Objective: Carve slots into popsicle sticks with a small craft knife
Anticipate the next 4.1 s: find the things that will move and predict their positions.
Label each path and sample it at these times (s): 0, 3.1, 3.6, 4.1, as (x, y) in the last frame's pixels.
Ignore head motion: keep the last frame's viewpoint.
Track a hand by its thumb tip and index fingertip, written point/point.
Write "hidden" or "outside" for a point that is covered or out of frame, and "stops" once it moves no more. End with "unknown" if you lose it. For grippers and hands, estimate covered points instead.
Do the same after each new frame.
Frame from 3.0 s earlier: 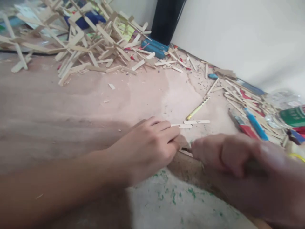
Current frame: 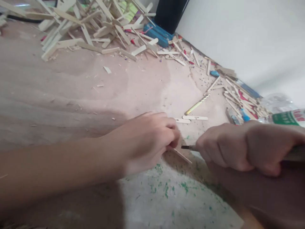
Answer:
small craft knife with olive handle: hidden hidden (203, 160) (195, 151)
left hand: (166, 140)/(170, 153) (164, 140)/(165, 153) (162, 141)/(161, 153) (160, 142)/(166, 150)

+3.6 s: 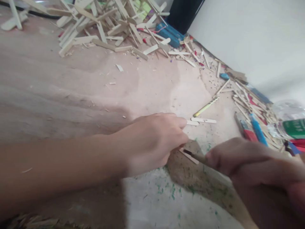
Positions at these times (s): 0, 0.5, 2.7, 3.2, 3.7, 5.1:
small craft knife with olive handle: (212, 163) (204, 154) (206, 156) (204, 155) hidden (208, 155)
left hand: (170, 142)/(169, 154) (167, 142)/(173, 150) (177, 142)/(169, 157) (173, 144)/(171, 158) (171, 144)/(172, 155) (168, 136)/(166, 157)
right hand: (195, 191)/(208, 196) (225, 158)/(210, 164) (233, 165)/(223, 176) (225, 165)/(218, 177) unknown

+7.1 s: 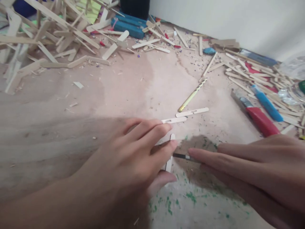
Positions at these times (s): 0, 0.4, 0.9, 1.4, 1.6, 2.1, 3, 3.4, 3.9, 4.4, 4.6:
small craft knife with olive handle: hidden hidden (187, 162) (190, 159) (192, 159) (194, 167) (215, 167) (212, 159) (205, 155) stops
wooden popsicle stick: (170, 159) (168, 161) (170, 161) (169, 160) (169, 160) (169, 160) (180, 155) (182, 155) (178, 149) stops
left hand: (173, 165)/(176, 146) (176, 170)/(173, 144) (173, 170)/(172, 141) (174, 167)/(173, 142) (172, 165)/(172, 145) (171, 167)/(171, 144) (167, 153)/(167, 153) (163, 157)/(168, 158) (168, 158)/(166, 166) (168, 161)/(167, 160) (168, 161)/(168, 160)

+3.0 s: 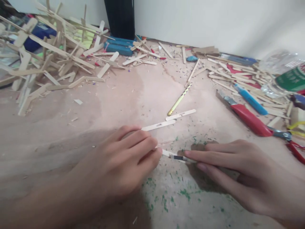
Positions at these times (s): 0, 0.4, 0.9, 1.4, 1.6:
small craft knife with olive handle: (200, 162) (198, 155) (195, 152) (193, 152) (192, 151)
left hand: (155, 152)/(159, 154) (153, 157)/(160, 158) (158, 157)/(159, 166) (158, 160)/(161, 160) (158, 160)/(161, 160)
right hand: (199, 160)/(179, 160) (201, 154)/(181, 154) (191, 169)/(176, 151) (207, 156)/(184, 148) (207, 153)/(183, 148)

